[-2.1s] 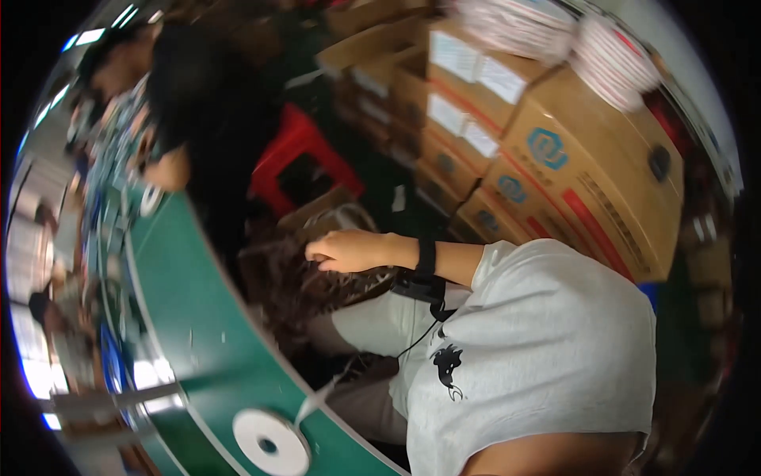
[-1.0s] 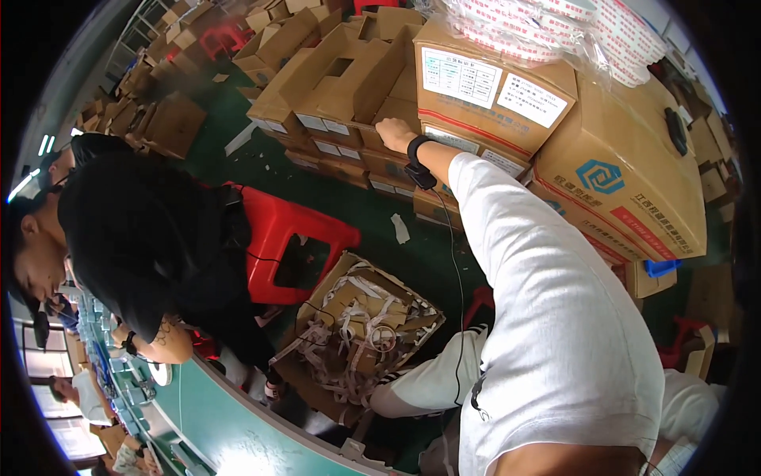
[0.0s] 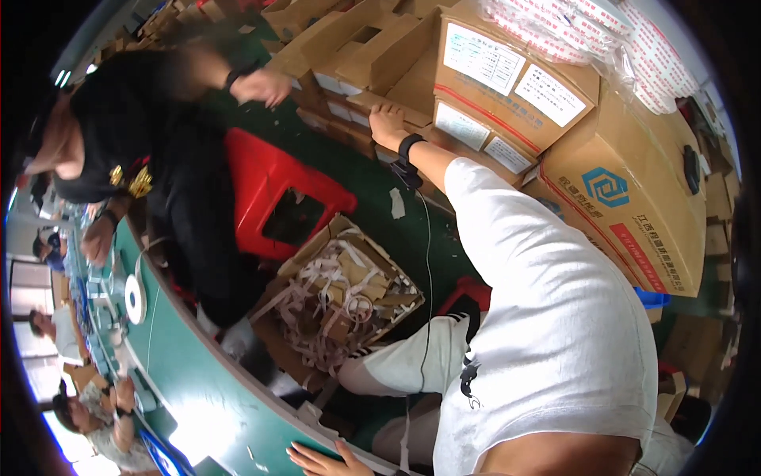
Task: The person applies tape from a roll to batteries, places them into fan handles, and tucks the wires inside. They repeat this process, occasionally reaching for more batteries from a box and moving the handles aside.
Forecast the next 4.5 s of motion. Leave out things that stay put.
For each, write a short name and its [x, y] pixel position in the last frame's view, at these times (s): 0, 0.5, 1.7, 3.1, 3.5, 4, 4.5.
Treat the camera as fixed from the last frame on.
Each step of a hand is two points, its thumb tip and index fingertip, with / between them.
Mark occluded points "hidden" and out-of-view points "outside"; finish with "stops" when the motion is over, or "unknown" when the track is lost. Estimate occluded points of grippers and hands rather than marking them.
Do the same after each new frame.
left hand: [339, 440]/[294, 446] outside outside outside outside outside outside
right hand: [382, 122]/[382, 105] outside outside outside outside outside outside

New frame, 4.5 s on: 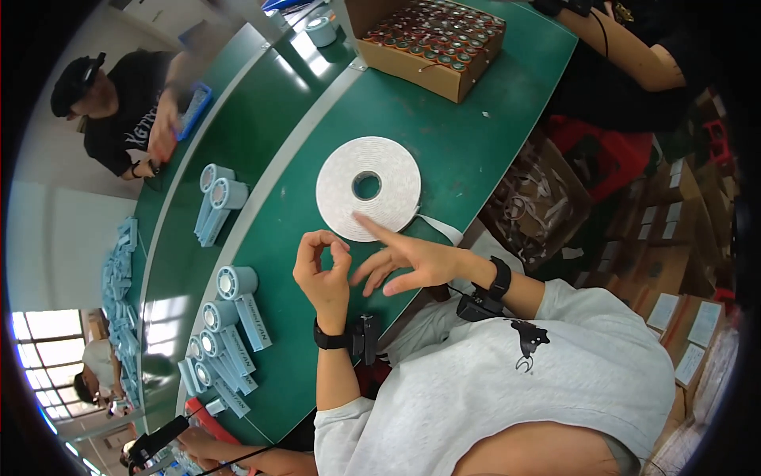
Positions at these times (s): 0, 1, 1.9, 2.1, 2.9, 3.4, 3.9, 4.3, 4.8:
white foam tape roll: [367, 187] [367, 187] [383, 172] [382, 174] [381, 172] [356, 208] [354, 213] [341, 220] [211, 248]
bunch of orange batteries: hidden hidden hidden hidden outside [374, 106] stops
orange battery: hidden hidden hidden hidden hidden [556, 81] [538, 88] [537, 84] [415, 222]
light blue fan housing: [221, 208] [287, 258] [288, 281] stops
light blue fan housing: [209, 190] [250, 230] [248, 254] stops
left hand: [330, 241]/[326, 242] [302, 267]/[256, 245] [413, 189]/[403, 170] [409, 192]/[399, 173] [420, 206]/[393, 172] [400, 246]/[367, 224] [400, 245]/[369, 212] [396, 268]/[355, 223] [281, 244]/[222, 240]
right hand: [389, 295]/[353, 227] [551, 92]/[543, 86] [424, 31]/[429, 13] [413, 26]/[428, 22] outside [386, 63]/[391, 57] [541, 90]/[540, 75] [532, 101]/[519, 81] [404, 253]/[408, 249]

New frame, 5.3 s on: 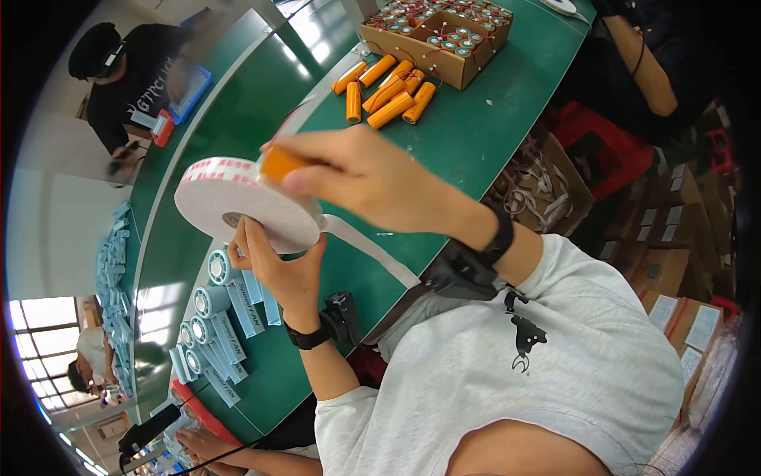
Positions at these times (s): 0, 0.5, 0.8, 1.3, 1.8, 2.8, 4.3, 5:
white foam tape roll: [246, 207] [273, 199] [349, 202] [363, 184] [363, 184] [363, 184] [293, 190] [244, 215]
orange battery: [285, 167] [333, 135] [455, 13] [427, 131] [349, 281] [329, 293] [291, 86] [291, 86]
orange battery: hidden hidden hidden hidden hidden hidden [453, 148] [371, 218]
light blue fan housing: [269, 300] [269, 300] [269, 300] [299, 303] [315, 291] [301, 309] [275, 100] [275, 100]
left hand: [312, 230]/[246, 212] [343, 219]/[283, 202] [392, 248]/[358, 205] [288, 277]/[273, 247] [322, 296]/[310, 276] [313, 288]/[296, 274] [359, 218]/[299, 188] [304, 222]/[234, 223]
right hand: [290, 185]/[282, 162] [320, 111]/[303, 112] outside [434, 136]/[427, 85] [370, 282]/[336, 249] [353, 281]/[335, 276] [450, 144]/[424, 105] [348, 276]/[348, 249]

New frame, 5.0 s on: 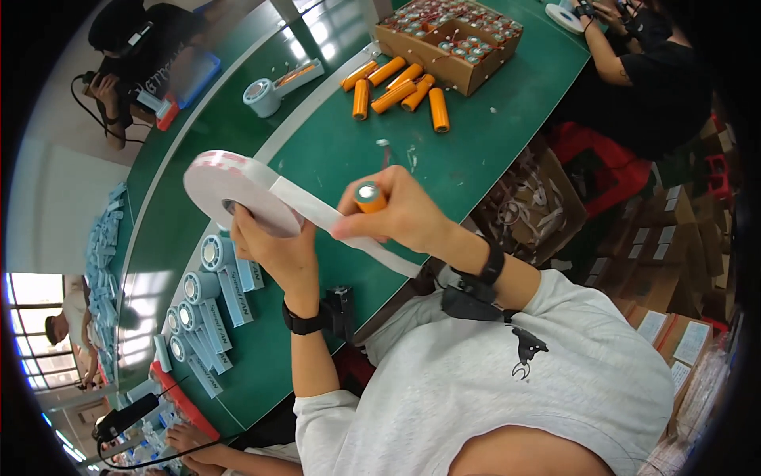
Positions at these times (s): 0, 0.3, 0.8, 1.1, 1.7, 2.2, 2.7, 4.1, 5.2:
white foam tape roll: [240, 199] [207, 209] [228, 193] [286, 169] [354, 163] [354, 163] [354, 163] [354, 163] [232, 190]
orange battery: [371, 201] [392, 172] [265, 140] [357, 66] [454, 115] [322, 222] [251, 260] [218, 136] [330, 50]
orange battery: [439, 109] [439, 109] [439, 109] [439, 109] [439, 109] [439, 109] [439, 109] [416, 95] [421, 171]
light blue fan housing: [247, 271] [247, 271] [247, 271] [247, 271] [261, 252] [269, 259] [257, 258] [205, 148] [311, 66]
left hand: [301, 207]/[231, 202] [274, 203]/[206, 206] [292, 200]/[227, 196] [357, 203]/[293, 180] [254, 214]/[237, 195] [255, 268]/[262, 249] [264, 256]/[261, 250] [201, 157]/[196, 130] [302, 205]/[226, 187]
right hand: [345, 257]/[346, 231] [367, 198]/[349, 170] [253, 140]/[247, 139] [372, 24]/[357, 25] [479, 116]/[440, 73] [343, 226]/[321, 189] [281, 254]/[270, 244] [433, 106]/[452, 98] [403, 183]/[409, 178]

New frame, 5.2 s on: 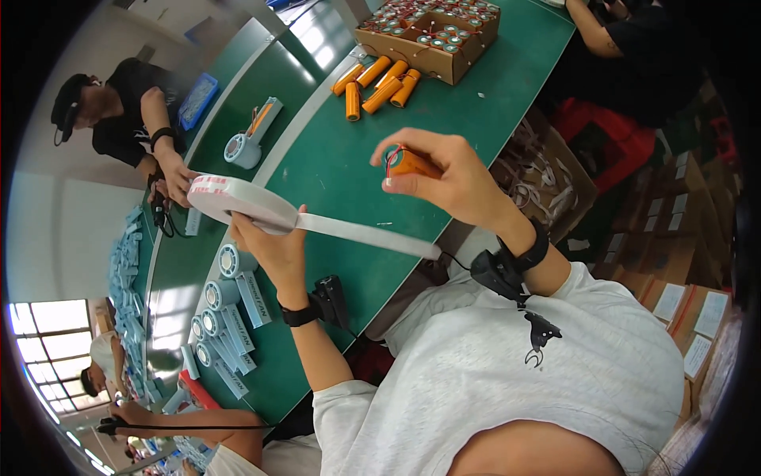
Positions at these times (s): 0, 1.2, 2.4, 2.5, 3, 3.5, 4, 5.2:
white foam tape roll: [243, 203] [285, 155] [360, 144] [360, 144] [360, 144] [360, 144] [360, 144] [216, 216]
orange battery: [413, 165] [350, 96] [389, 199] [369, 213] [342, 241] [339, 239] [220, 148] [263, 98]
orange battery: hidden hidden hidden hidden hidden hidden [392, 77] [428, 200]
light blue fan housing: [194, 220] [194, 220] [328, 238] [329, 244] [312, 252] [312, 243] [211, 159] [251, 117]
left hand: [305, 210]/[235, 202] [346, 181]/[303, 149] [317, 249]/[309, 231] [325, 257]/[322, 240] [314, 254]/[307, 257] [321, 251]/[299, 227] [209, 172]/[197, 154] [277, 195]/[215, 206]
right hand: [380, 182]/[388, 176] [350, 54]/[347, 55] [388, 206]/[376, 188] [371, 217]/[359, 201] [348, 243]/[342, 240] [341, 237]/[330, 227] [384, 86]/[385, 87] [417, 218]/[399, 194]

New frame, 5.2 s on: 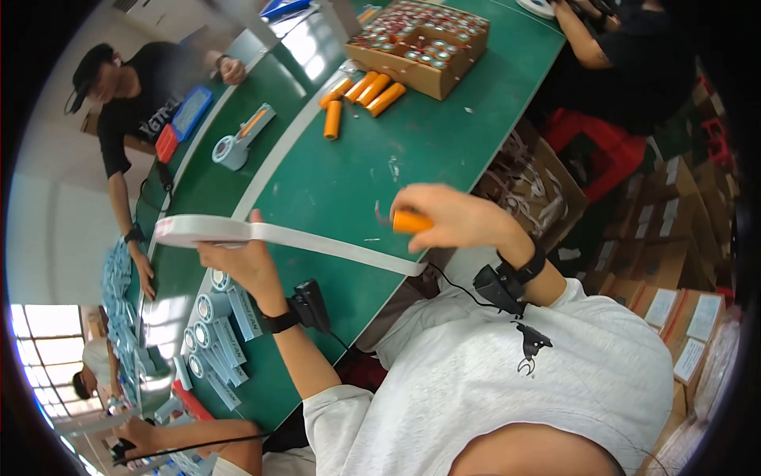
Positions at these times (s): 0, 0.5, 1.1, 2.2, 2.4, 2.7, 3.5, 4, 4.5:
white foam tape roll: [208, 232] [239, 219] [324, 211] stops
orange battery: [413, 221] [247, 186] [377, 58] [256, 299] [267, 294] [282, 287] [266, 293] [277, 289] [286, 286]
light blue fan housing: [237, 300] [237, 300] [237, 300] [256, 300] [259, 296] [263, 295] [257, 298] [254, 301] [260, 295]
left hand: [267, 214]/[207, 223] [295, 227]/[238, 225] [255, 277]/[222, 245] [250, 305]/[244, 299] [246, 300]/[242, 295] [244, 297]/[242, 296] [244, 303]/[240, 301] [247, 303]/[242, 296] [249, 302]/[241, 291]
right hand: [402, 239]/[384, 216] [240, 195]/[238, 190] [376, 44]/[365, 32] [262, 300]/[246, 293] [273, 300]/[265, 294] [278, 283]/[270, 281] [266, 301]/[261, 296] [267, 304]/[260, 298] [267, 291]/[259, 279]

